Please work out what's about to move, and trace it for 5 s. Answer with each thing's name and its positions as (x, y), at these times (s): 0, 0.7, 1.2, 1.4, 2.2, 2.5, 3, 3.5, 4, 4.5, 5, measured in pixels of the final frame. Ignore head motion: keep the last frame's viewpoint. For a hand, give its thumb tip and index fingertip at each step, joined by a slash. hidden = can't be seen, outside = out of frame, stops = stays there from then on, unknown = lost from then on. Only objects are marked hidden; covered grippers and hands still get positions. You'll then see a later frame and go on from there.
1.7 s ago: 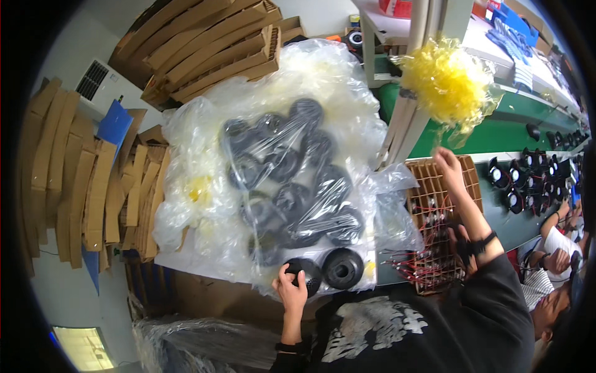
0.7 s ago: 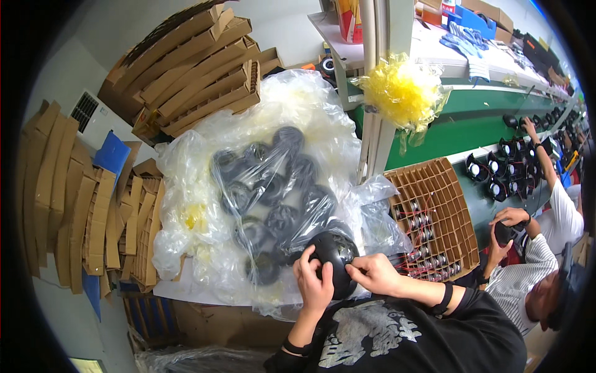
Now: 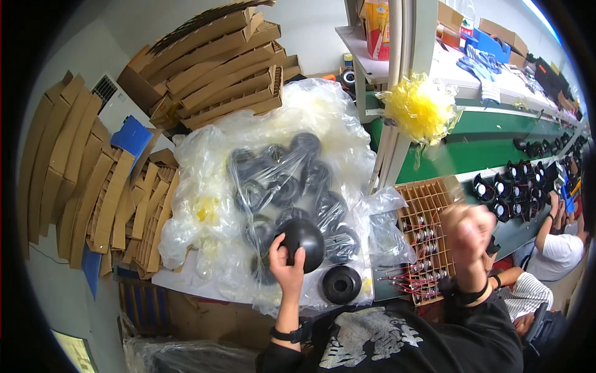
black plastic half shell with grille: (298, 242) (342, 293) (365, 220) (392, 213) (421, 236) stops
black plastic half shell: (308, 248) (371, 287) (434, 267) (455, 269) (445, 198) (446, 156) (445, 157) stops
black plastic half shell with grille: (341, 284) (341, 284) (341, 284) (341, 284) (341, 284) (341, 284) (341, 284) (341, 282) (342, 284) (330, 266) (330, 262)
black plastic half shell: (341, 288) (341, 288) (341, 288) (341, 288) (341, 288) (341, 288) (341, 288) (342, 285) (337, 291) (330, 273) (330, 271)
left hand: (301, 248)/(283, 234) (320, 271)/(333, 245) (342, 205)/(356, 199) (373, 203)/(386, 199) (423, 228)/(420, 224) (424, 159)/(415, 144) (411, 153)/(368, 115) (354, 299)/(348, 284) (338, 294)/(329, 284) (331, 284)/(313, 268) (339, 283)/(316, 263)
right hand: (460, 223)/(458, 239) (374, 306)/(342, 254) (430, 267)/(417, 263) (450, 269)/(434, 267) (449, 191)/(438, 191) (454, 151)/(447, 157) (436, 151)/(433, 155) (398, 234)/(393, 228) (366, 309)/(361, 270) (356, 268)/(373, 273) (354, 267)/(361, 269)

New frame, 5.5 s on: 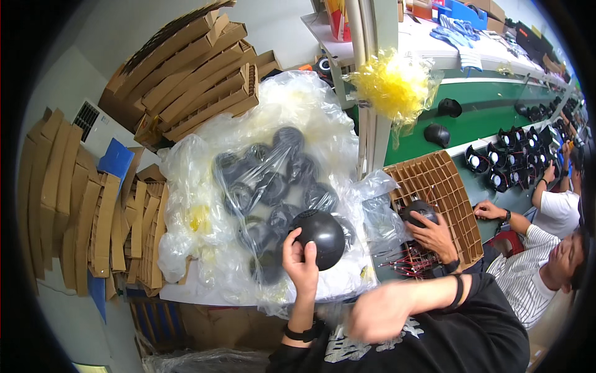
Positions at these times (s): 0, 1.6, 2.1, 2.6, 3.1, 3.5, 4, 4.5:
black plastic half shell with grille: (319, 240) (428, 196) (432, 206) stops
black plastic half shell: (316, 241) (343, 267) (317, 255) (304, 240) (387, 216) (430, 144) (434, 139) (440, 131)
black plastic half shell with grille: (339, 233) (339, 233) (339, 233) (339, 233) (339, 233) (339, 233) (339, 233) (344, 253)
black plastic half shell: (341, 235) (341, 235) (341, 235) (341, 235) (341, 235) (341, 235) (341, 235) (348, 255)
left hand: (318, 240)/(305, 227) (307, 237)/(310, 254) (280, 236)/(290, 243) (274, 237)/(284, 223) (338, 237)/(352, 232) (321, 279)/(316, 271) (335, 267)/(328, 256) (349, 262)/(339, 250)
right hand: (370, 318)/(376, 313) (422, 206)/(442, 179) (385, 234)/(386, 230) (421, 92)/(451, 74) (373, 258)/(376, 215) (432, 139)/(441, 146) (426, 136)/(434, 133) (374, 265)/(375, 236)

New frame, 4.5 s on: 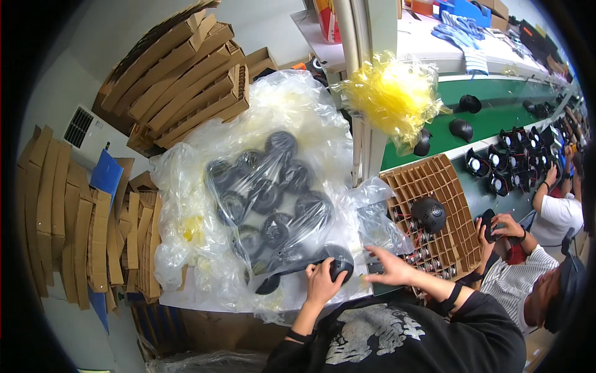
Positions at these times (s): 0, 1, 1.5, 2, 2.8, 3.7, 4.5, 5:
black plastic half shell with grille: (337, 264) (318, 266) (335, 258) (314, 267) (327, 285) (404, 226) (408, 235) (408, 235)
black plastic half shell: (341, 266) (326, 272) (342, 262) (324, 275) (398, 255) (444, 268) (459, 154) (420, 142)
left hand: (342, 272)/(332, 260) (316, 279)/(297, 262) (320, 251)/(312, 238) (324, 286)/(299, 263) (298, 252)/(311, 264) (387, 218)/(395, 219) (410, 237)/(402, 236) (361, 191)/(331, 164)
right hand: (367, 277)/(369, 246) (343, 277)/(350, 284) (340, 315)/(357, 314) (407, 108)/(430, 123) (407, 258)/(394, 231) (458, 258)/(437, 258) (468, 153)/(454, 151) (424, 125)/(417, 133)

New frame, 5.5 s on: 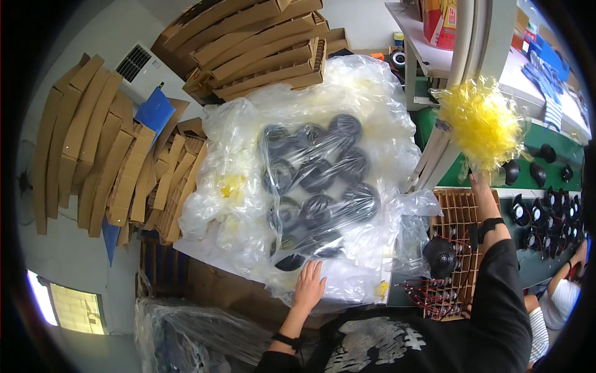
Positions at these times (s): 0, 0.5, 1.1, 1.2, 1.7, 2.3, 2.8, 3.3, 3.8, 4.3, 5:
black plastic half shell with grille: (326, 244) (325, 244) (339, 278) (348, 268) (346, 258) (357, 264) (348, 256) (356, 329) (360, 279) (435, 217) (465, 185)
black plastic half shell: (329, 246) (328, 247) (345, 282) (354, 273) (355, 264) (367, 270) (357, 263) (367, 333) (432, 273) (477, 307) (463, 267)
left hand: (326, 280)/(320, 265) (324, 257)/(319, 231) (332, 285)/(311, 258) (331, 282)/(310, 258) (332, 265)/(320, 244) (344, 264)/(331, 240) (343, 253)/(330, 235) (339, 290)/(353, 261) (340, 225)/(339, 249) (421, 200)/(433, 197) (452, 261)/(454, 253)
right hand: (478, 161)/(474, 159) (388, 274)/(383, 262) (345, 304)/(361, 256) (350, 297)/(376, 258) (363, 294)/(384, 274) (369, 284)/(380, 287) (484, 188)/(493, 207) (379, 340)/(355, 295) (441, 273)/(432, 252) (482, 306)/(474, 299) (480, 260)/(466, 255)

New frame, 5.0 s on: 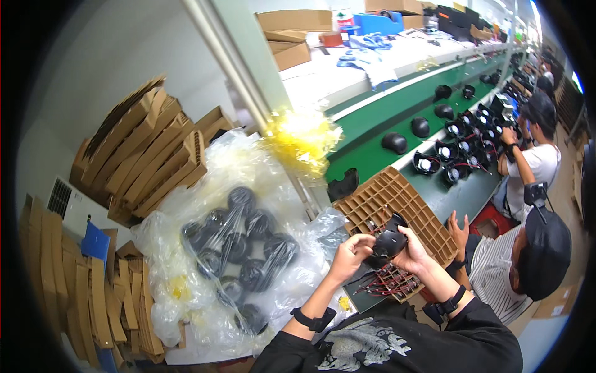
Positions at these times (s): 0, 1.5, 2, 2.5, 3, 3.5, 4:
black plastic half shell with grille: (343, 185) (343, 185) (368, 195) (387, 203) (393, 225) stops
black plastic half shell: (386, 242) (324, 160) hidden hidden hidden (387, 140) (387, 140)
black plastic half shell with grille: (250, 319) (250, 319) (250, 319) (250, 319) (273, 323) (274, 314) (278, 304)
black plastic half shell: (250, 322) (250, 322) (250, 322) (250, 322) (277, 325) (278, 317) (282, 308)
left hand: (371, 245)/(372, 239) (283, 295)/(267, 276) (299, 342)/(290, 341) (273, 323)/(258, 319) (270, 320)/(258, 318) (293, 322)/(274, 319) (302, 315)/(281, 311)
right hand: (401, 227)/(386, 233) (320, 168)/(329, 153) (351, 187)/(342, 174) (397, 219)/(392, 204) (352, 277)/(352, 271) (304, 322)/(318, 318) (309, 306)/(318, 313)

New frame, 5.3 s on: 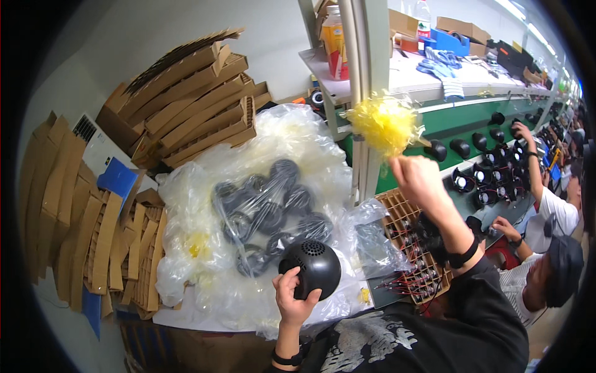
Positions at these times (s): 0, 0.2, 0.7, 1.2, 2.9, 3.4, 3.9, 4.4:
black plastic half shell with grille: (310, 268) (344, 287) (396, 245) (404, 224) (410, 248) stops
black plastic half shell: (312, 275) (341, 292) (348, 294) (325, 289) (339, 274) hidden hidden hidden
black plastic ball housing: (281, 246) (281, 246) (281, 246) (281, 246) (281, 246) (281, 246) (282, 246) (309, 297)
left hand: (323, 291)/(296, 269) (330, 296)/(320, 269) (313, 267)/(328, 278) (310, 263)/(313, 281) (320, 272)/(332, 265) (302, 290)/(294, 284) (297, 270)/(283, 254) (296, 298)/(295, 296)
right hand: (390, 166)/(404, 176) (371, 284)/(354, 244) (416, 236)/(391, 226) (402, 235)/(416, 208) (350, 301)/(340, 262) (418, 166)/(422, 160) (511, 208)/(509, 202) (387, 206)/(387, 207)

